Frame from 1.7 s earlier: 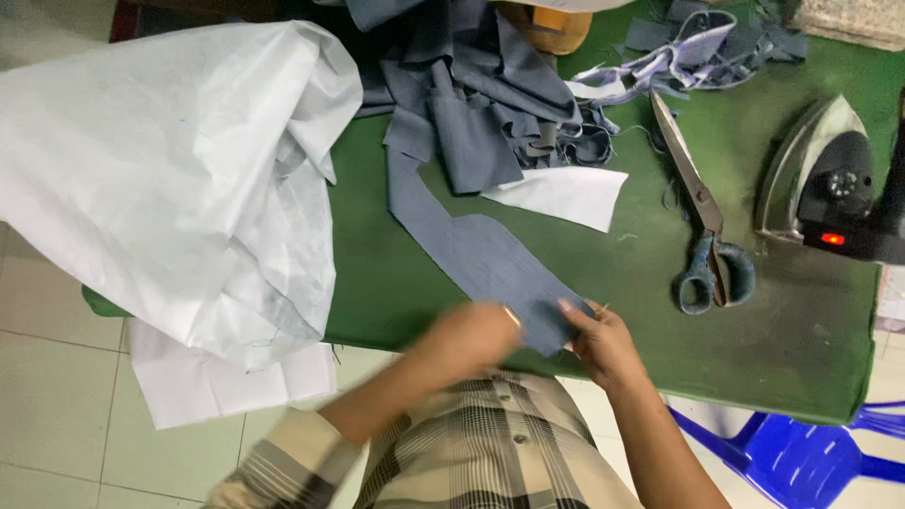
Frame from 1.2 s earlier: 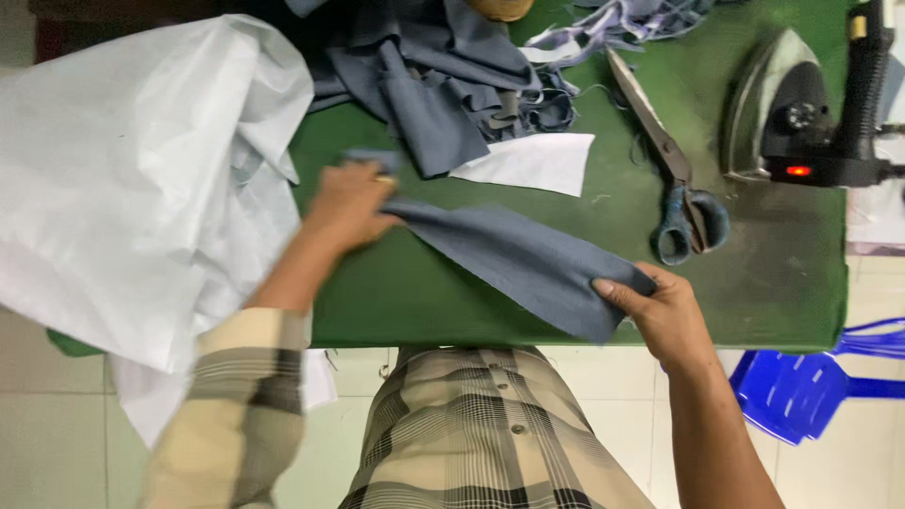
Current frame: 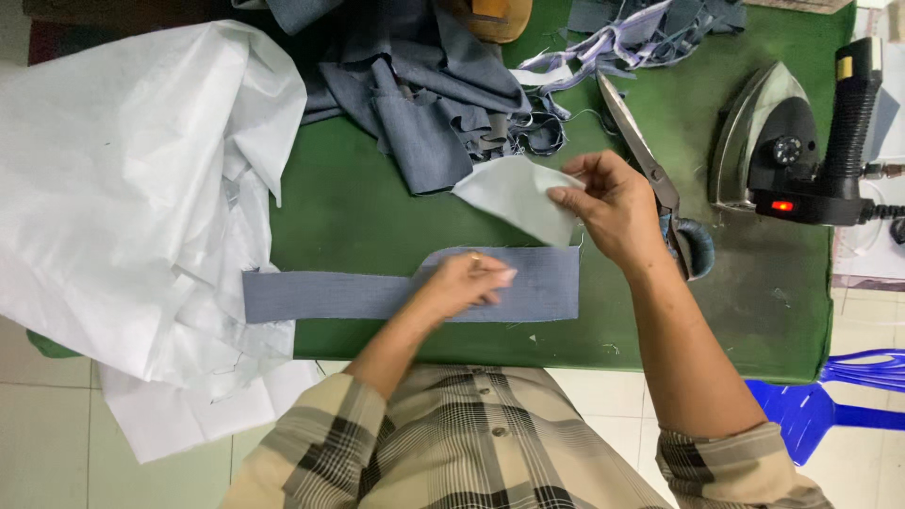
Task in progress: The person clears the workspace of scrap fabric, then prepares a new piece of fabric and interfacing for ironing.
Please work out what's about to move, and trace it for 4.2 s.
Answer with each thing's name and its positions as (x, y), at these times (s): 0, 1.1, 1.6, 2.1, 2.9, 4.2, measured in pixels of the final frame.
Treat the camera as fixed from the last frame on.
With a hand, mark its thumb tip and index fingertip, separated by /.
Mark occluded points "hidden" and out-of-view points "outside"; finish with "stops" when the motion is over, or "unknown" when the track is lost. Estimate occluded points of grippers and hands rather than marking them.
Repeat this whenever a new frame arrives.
white rectangular interfacing piece: (523, 197) (549, 190) (579, 196) (497, 286) (506, 289) (495, 298)
white squarish interfacing scrap: hidden hidden (397, 201) (295, 181) stops
left hand: (505, 277)/(503, 275) (396, 221)/(390, 222) (394, 207)/(386, 207) (466, 252)/(500, 244) (453, 293)/(442, 283) (493, 314)/(485, 298)
right hand: (553, 199)/(568, 177) (576, 197)/(593, 172) (601, 193)/(610, 163) (497, 294)/(488, 219) (549, 297)/(579, 256) (808, 105)/(853, 104)

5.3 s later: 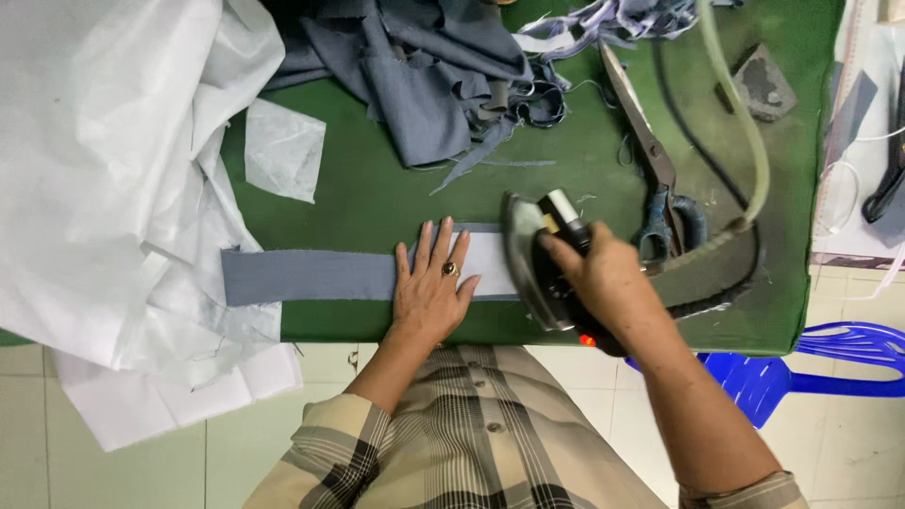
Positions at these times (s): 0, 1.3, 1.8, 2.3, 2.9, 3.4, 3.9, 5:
black and steel steam iron: (563, 271) (471, 273) (457, 230) (424, 216) (495, 301) (503, 302) (579, 323) (573, 272)
left hand: (478, 284)/(466, 237) (452, 330)/(434, 311) (594, 369)/(581, 310) (586, 388)/(574, 347) (542, 266)/(568, 229) (536, 259)/(563, 232) (480, 237)/(477, 185) (461, 290)/(439, 241)
right hand: (551, 250)/(582, 252) (461, 295)/(496, 264) (429, 281)/(460, 243) (387, 260)/(430, 220) (455, 341)/(494, 317) (457, 367)/(480, 324) (541, 345)/(574, 329) (559, 239)/(596, 260)

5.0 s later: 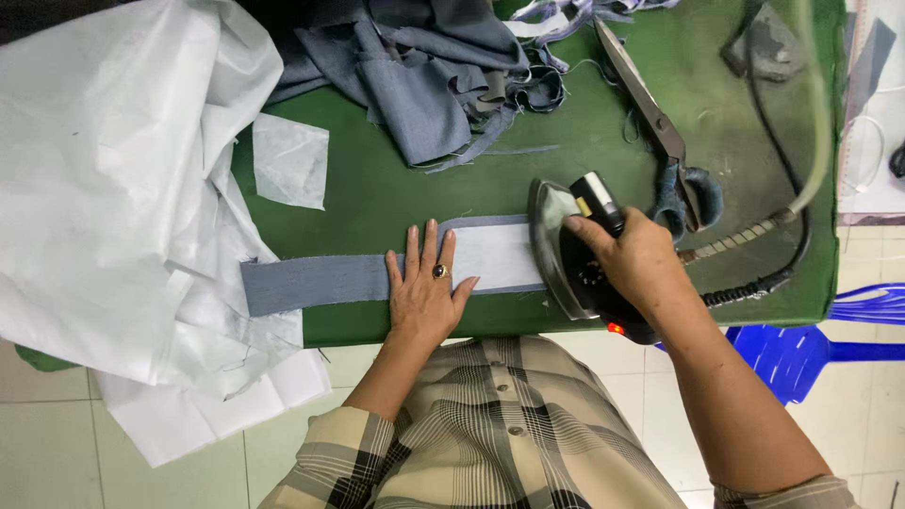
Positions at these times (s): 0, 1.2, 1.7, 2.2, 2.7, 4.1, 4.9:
black and steel steam iron: (587, 257) (482, 275) (484, 278) (574, 257) (774, 227) (785, 39) (785, 39)
large blue-handled tailor's scissors: (667, 139) (667, 139) (667, 139) (667, 139) (667, 139) (656, 186) (465, 373)
left hand: (478, 286)/(452, 240) (420, 286)/(405, 243) (422, 288)/(408, 245) (521, 278)/(503, 226) (521, 286)/(500, 232) (459, 283)/(454, 262) (440, 302)/(442, 302)
right hand: (571, 227)/(611, 245) (448, 245)/(491, 260) (453, 254)/(496, 256) (560, 229)/(591, 244) (780, 174)/(786, 193) (664, 271)/(672, 230) (450, 451)/(453, 431)

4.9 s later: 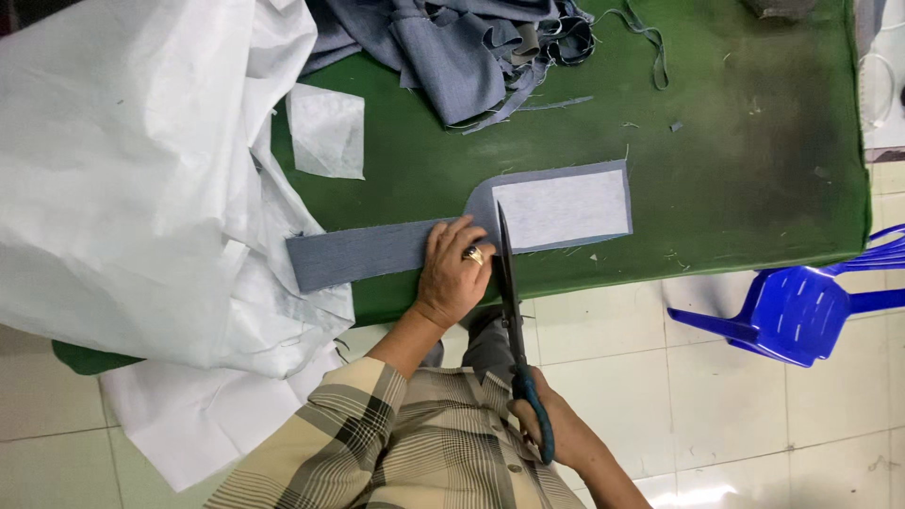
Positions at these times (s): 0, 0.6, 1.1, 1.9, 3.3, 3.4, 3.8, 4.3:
blue-gray fabric piece: (481, 215) (481, 215) (481, 215) (558, 182) (547, 188) stops
white rectangular interfacing piece: (561, 208) (561, 208) (561, 208) (557, 185) (544, 190) stops
large blue-handled tailor's scissors: (515, 332) (511, 291) (683, 226) (726, 270) (636, 243) (635, 241) (606, 229) (649, 224)
blue-gray fabric offcut: hidden (365, 250) (336, 241) stops
thin blue-gray fabric trimming: hidden hidden hidden hidden hidden hidden (526, 227) (400, 241)
left hand: (486, 259)/(489, 258) (445, 240)/(448, 241) (475, 234)/(466, 218) (527, 215)/(518, 214) (587, 242)/(590, 243) (587, 242)/(590, 243) (585, 243)/(588, 244) (434, 254)/(418, 249)
right hand: (514, 407)/(511, 391) (518, 366)/(514, 353) (707, 292)/(702, 275) (787, 271)/(792, 286) (735, 276)/(703, 250) (716, 276)/(715, 272) (684, 262)/(663, 260) (726, 257)/(752, 253)

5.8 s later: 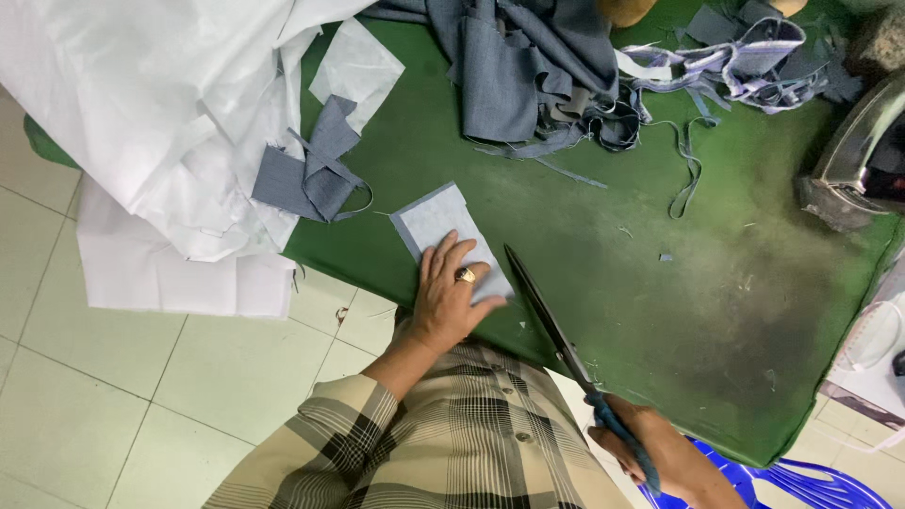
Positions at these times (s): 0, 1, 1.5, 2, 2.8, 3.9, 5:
blue-gray fabric piece: (450, 249) (446, 247) (445, 245) (440, 231) (500, 274) (502, 276) (453, 260)
white rectangular interfacing piece: (452, 243) (448, 241) (447, 239) (447, 231) (504, 269) (501, 280) (461, 268)
large blue-handled tailor's scissors: (573, 361) (532, 335) (517, 311) (620, 318) (709, 246) stops
left hand: (507, 312)/(487, 278) (499, 300)/(492, 284) (497, 302)/(492, 285) (458, 251)/(445, 209) (481, 252)/(484, 224) (467, 252)/(464, 253) (504, 281)/(443, 217)
right hand: (591, 436)/(610, 449) (549, 410)/(561, 408) (522, 377)/(538, 377) (604, 379)/(617, 368) (555, 281)/(566, 262) (563, 295)/(551, 290) (527, 326)/(505, 300)

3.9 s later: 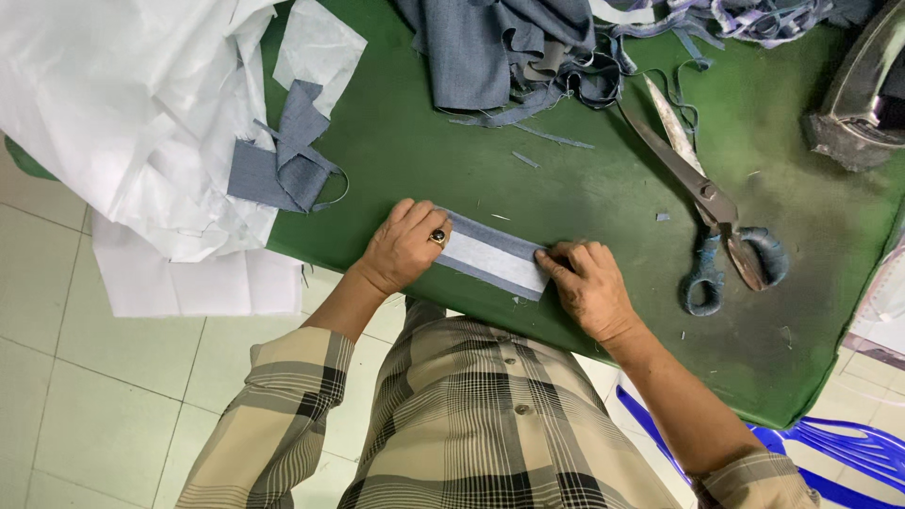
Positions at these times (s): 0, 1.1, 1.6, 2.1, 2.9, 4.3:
blue-gray fabric piece: (488, 254) (437, 243) stops
white rectangular interfacing piece: (488, 259) (446, 250) (436, 246) stops
black and steel steam iron: (867, 78) (867, 78) outside (845, 156) (523, 270) (432, 206)
left hand: (448, 234)/(446, 234) (490, 260)/(421, 199) (491, 261)/(415, 198) (493, 258)/(419, 194) (425, 225)/(416, 197) (529, 334)/(525, 297)
right hand: (552, 269)/(539, 265) (517, 303)/(493, 279) outside (846, 153)/(860, 163) (501, 285)/(541, 281) (376, 189)/(429, 189)

